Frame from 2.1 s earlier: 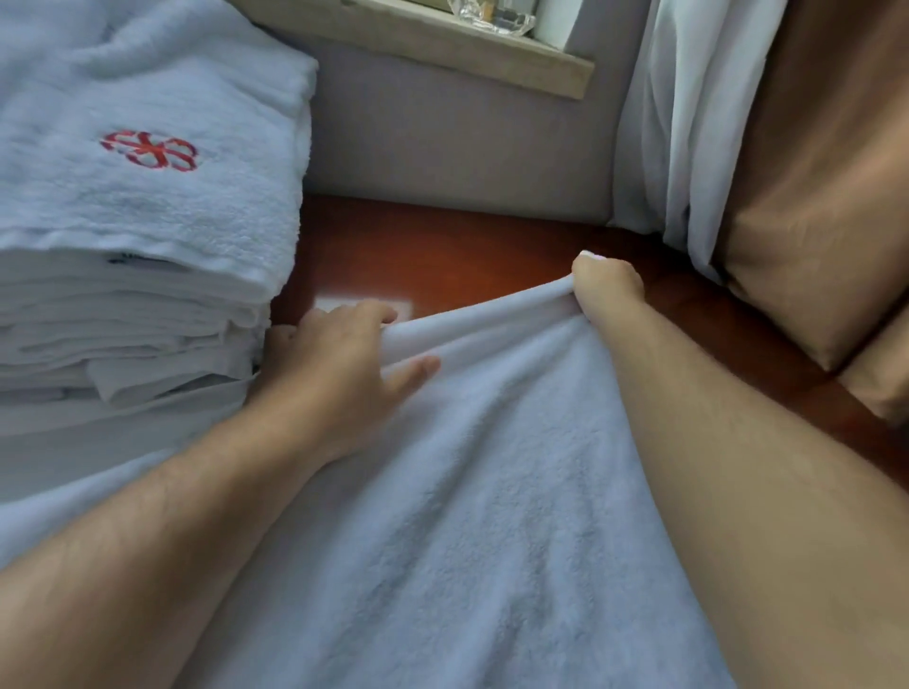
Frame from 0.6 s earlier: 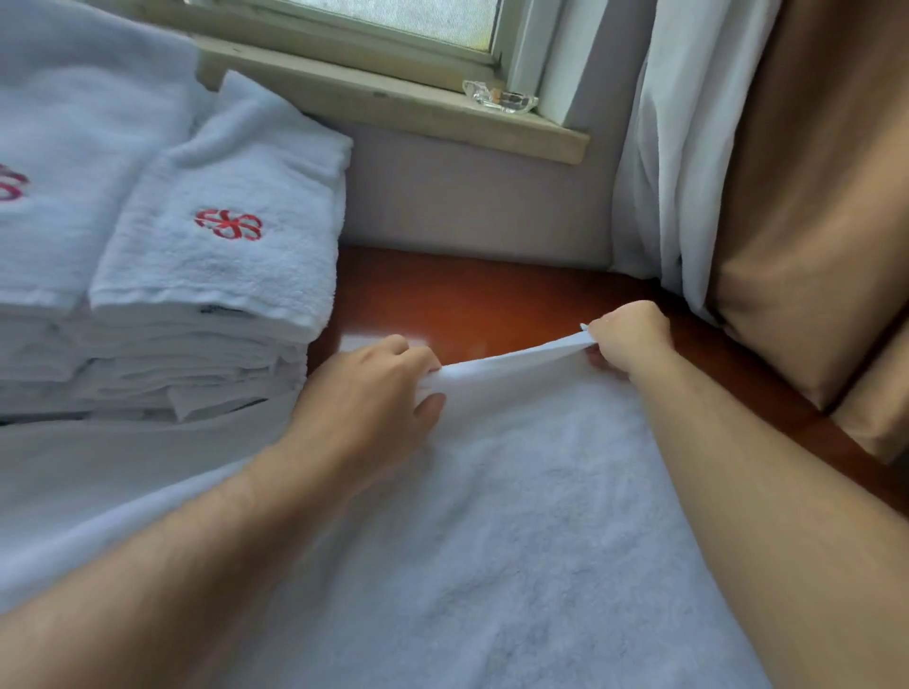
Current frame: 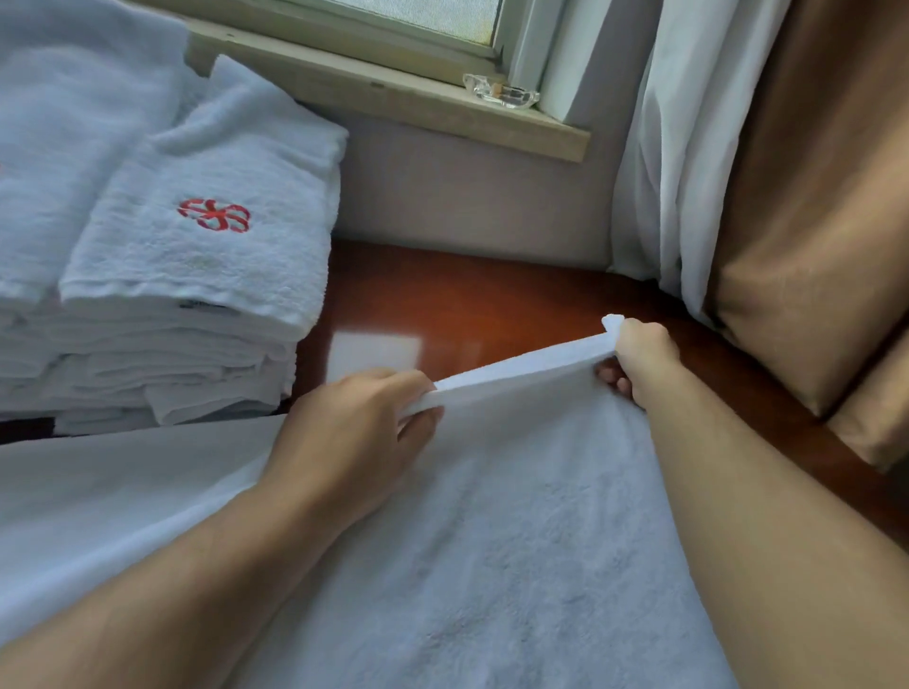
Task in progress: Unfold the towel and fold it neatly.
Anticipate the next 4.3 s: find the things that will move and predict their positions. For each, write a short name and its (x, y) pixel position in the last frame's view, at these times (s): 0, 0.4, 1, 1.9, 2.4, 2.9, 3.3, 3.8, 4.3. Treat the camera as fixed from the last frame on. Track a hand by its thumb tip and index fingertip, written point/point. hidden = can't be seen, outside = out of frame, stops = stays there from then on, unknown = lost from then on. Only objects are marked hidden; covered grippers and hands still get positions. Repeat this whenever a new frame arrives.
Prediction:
white towel with blue flower emblem: (398, 561) (389, 573) (387, 568) (416, 619) outside outside (417, 623) (385, 669) (360, 669)
left hand: (437, 402)/(421, 407) (451, 431)/(439, 434) (454, 424)/(435, 423) (485, 472)/(462, 500) (519, 615)/(491, 634) (518, 614)/(519, 565) (495, 529)/(471, 504) (118, 537)/(109, 460) (8, 508)/outside
right hand: (624, 329)/(608, 350) (543, 318)/(577, 355) (598, 349)/(590, 358) (685, 394)/(687, 383) (775, 435)/(748, 425) (589, 422)/(603, 430) (580, 406)/(596, 388) (382, 416)/(428, 482) (169, 559)/(262, 496)

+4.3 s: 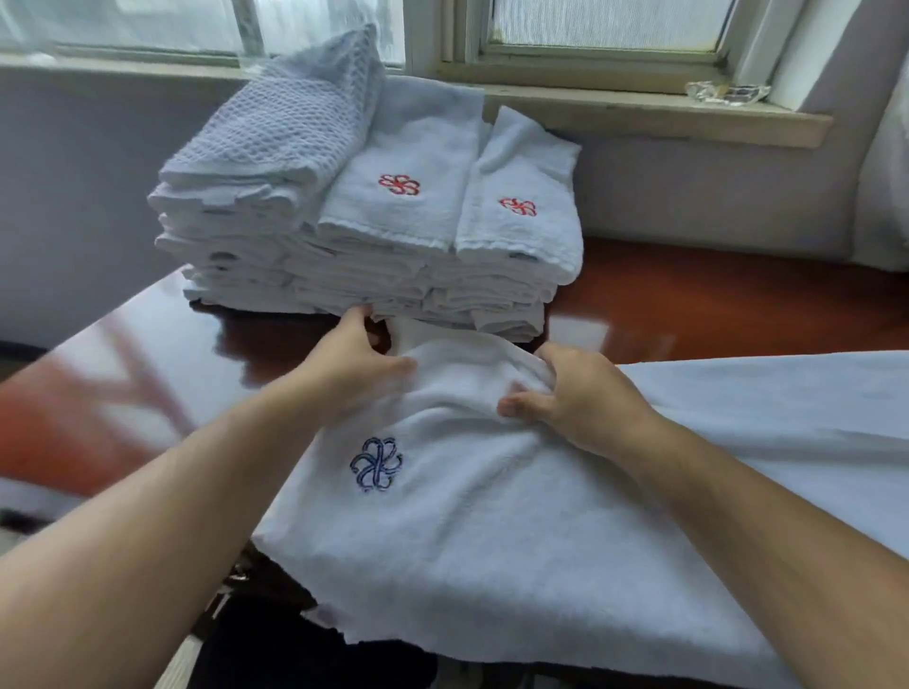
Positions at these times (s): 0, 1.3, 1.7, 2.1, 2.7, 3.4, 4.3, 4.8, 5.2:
white towel with blue flower emblem: (596, 504) (566, 489) (536, 486) (531, 496) (568, 474) (542, 429) (590, 426) (595, 436) (574, 440)
left hand: (415, 361)/(375, 307) (394, 382)/(388, 364) (347, 407)/(352, 407) (258, 314)/(317, 355) (455, 396)/(450, 349) (778, 444)/(748, 411) (765, 384)/(770, 395) (829, 417)/(799, 424) (767, 459)/(742, 394)
right hand: (492, 400)/(536, 382) (510, 380)/(521, 377) (482, 418)/(508, 406) (479, 432)/(521, 456) (529, 386)/(536, 352) outside outside outside (872, 411)/(907, 394)

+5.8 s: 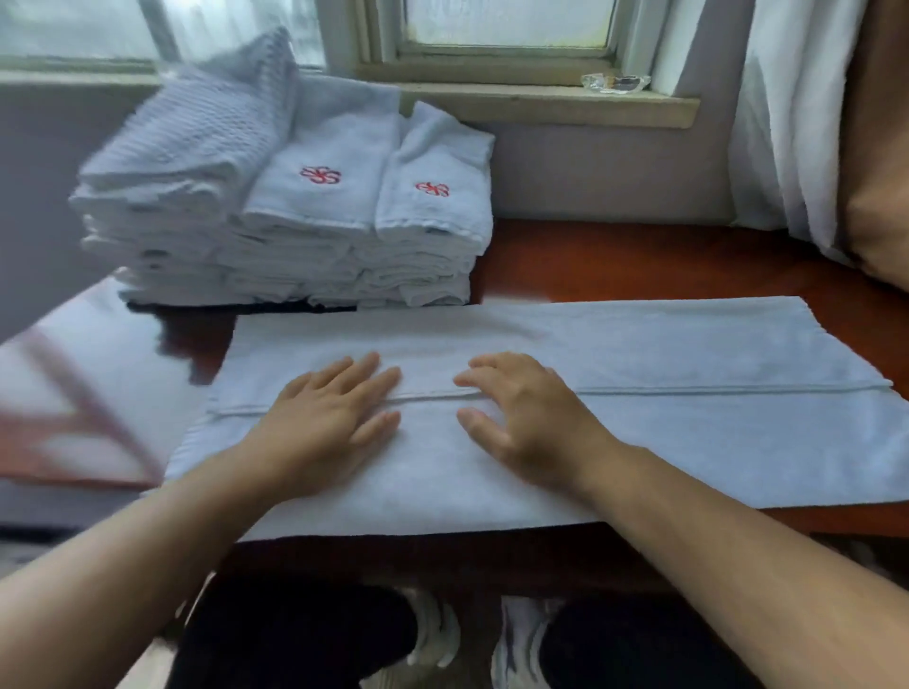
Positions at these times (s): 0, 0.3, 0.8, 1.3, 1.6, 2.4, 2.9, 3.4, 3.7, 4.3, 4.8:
white towel with blue flower emblem: (533, 405) (533, 405) (530, 397) (490, 363) (478, 361) (478, 365) (497, 354) (484, 350) (485, 354) (467, 346) (471, 349)
left hand: (392, 410)/(395, 363) (295, 425)/(310, 392) (288, 438)/(314, 418) (280, 331)/(293, 328) (247, 327)/(274, 314) (626, 349)/(601, 350) (594, 310)/(564, 314) (566, 312)/(540, 308) (457, 334)/(434, 317) (281, 326)/(275, 309) (258, 342)/(213, 323)
right hand: (463, 410)/(456, 382) (424, 424)/(423, 400) (429, 444)/(449, 450) (437, 332)/(471, 338) (431, 339)/(464, 343) (737, 360)/(769, 377) (700, 300)/(732, 320) (717, 295)/(712, 292) (545, 325)/(542, 319) (380, 340)/(383, 339) (375, 341)/(375, 340)

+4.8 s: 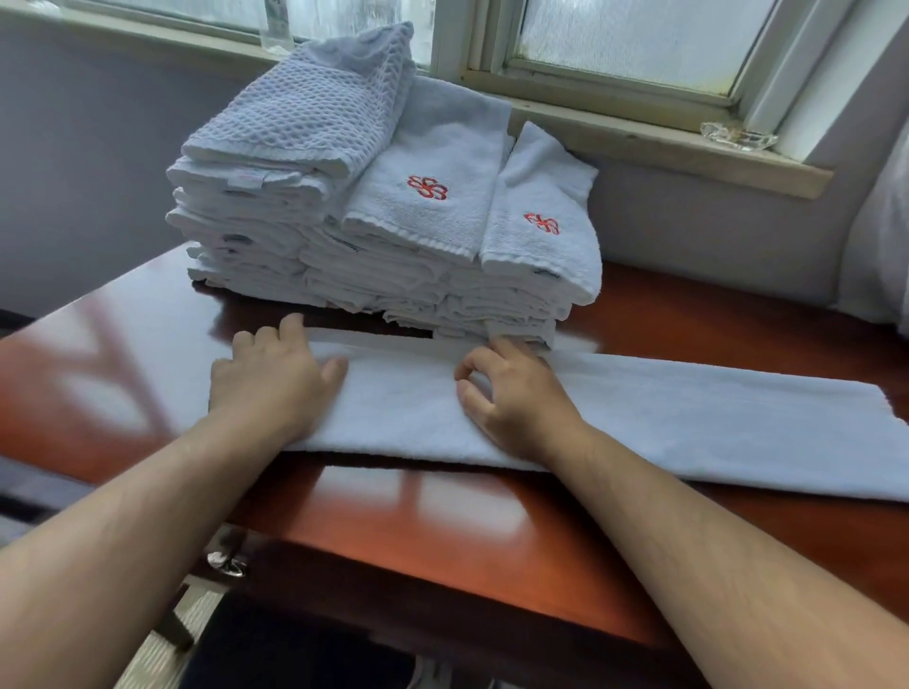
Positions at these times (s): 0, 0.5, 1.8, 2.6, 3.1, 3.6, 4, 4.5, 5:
white towel with blue flower emblem: (568, 412) (588, 430) (699, 475) (765, 467) (785, 473) (745, 475) (693, 483) (676, 453) (562, 238)
left hand: (337, 356)/(292, 325) (344, 367)/(266, 339) (776, 324)/(732, 275) (796, 429)/(822, 403) (772, 464)/(769, 422) (689, 438)/(663, 388) (584, 412)/(521, 361) (623, 331)/(606, 299) (521, 108)/(427, 38)
right hand: (461, 381)/(460, 378) (469, 396)/(464, 392) (807, 341)/(683, 369) outside (852, 391)/(837, 390) (754, 416)/(754, 395) (693, 425)/(718, 415) (625, 381)/(629, 332) (631, 59)/(621, 72)

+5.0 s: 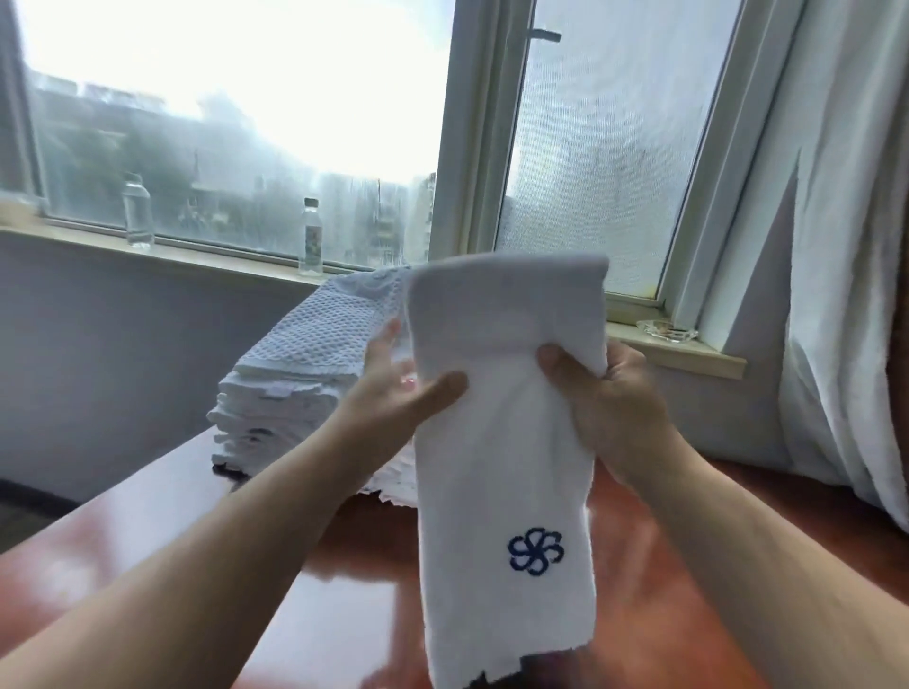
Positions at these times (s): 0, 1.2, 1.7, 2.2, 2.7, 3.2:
white towel with blue flower emblem: (507, 462) (446, 344) (438, 373) (441, 376) stops
left hand: (473, 382)/(417, 320) (404, 318)/(413, 337) (401, 348)/(391, 354) (410, 354)/(396, 327) (411, 359)/(397, 338) (412, 361)/(403, 343)
right hand: (541, 347)/(538, 350) (492, 264)/(488, 265) (474, 321)/(488, 324) (417, 312)/(422, 302) (424, 317)/(422, 306) (452, 357)/(448, 350)

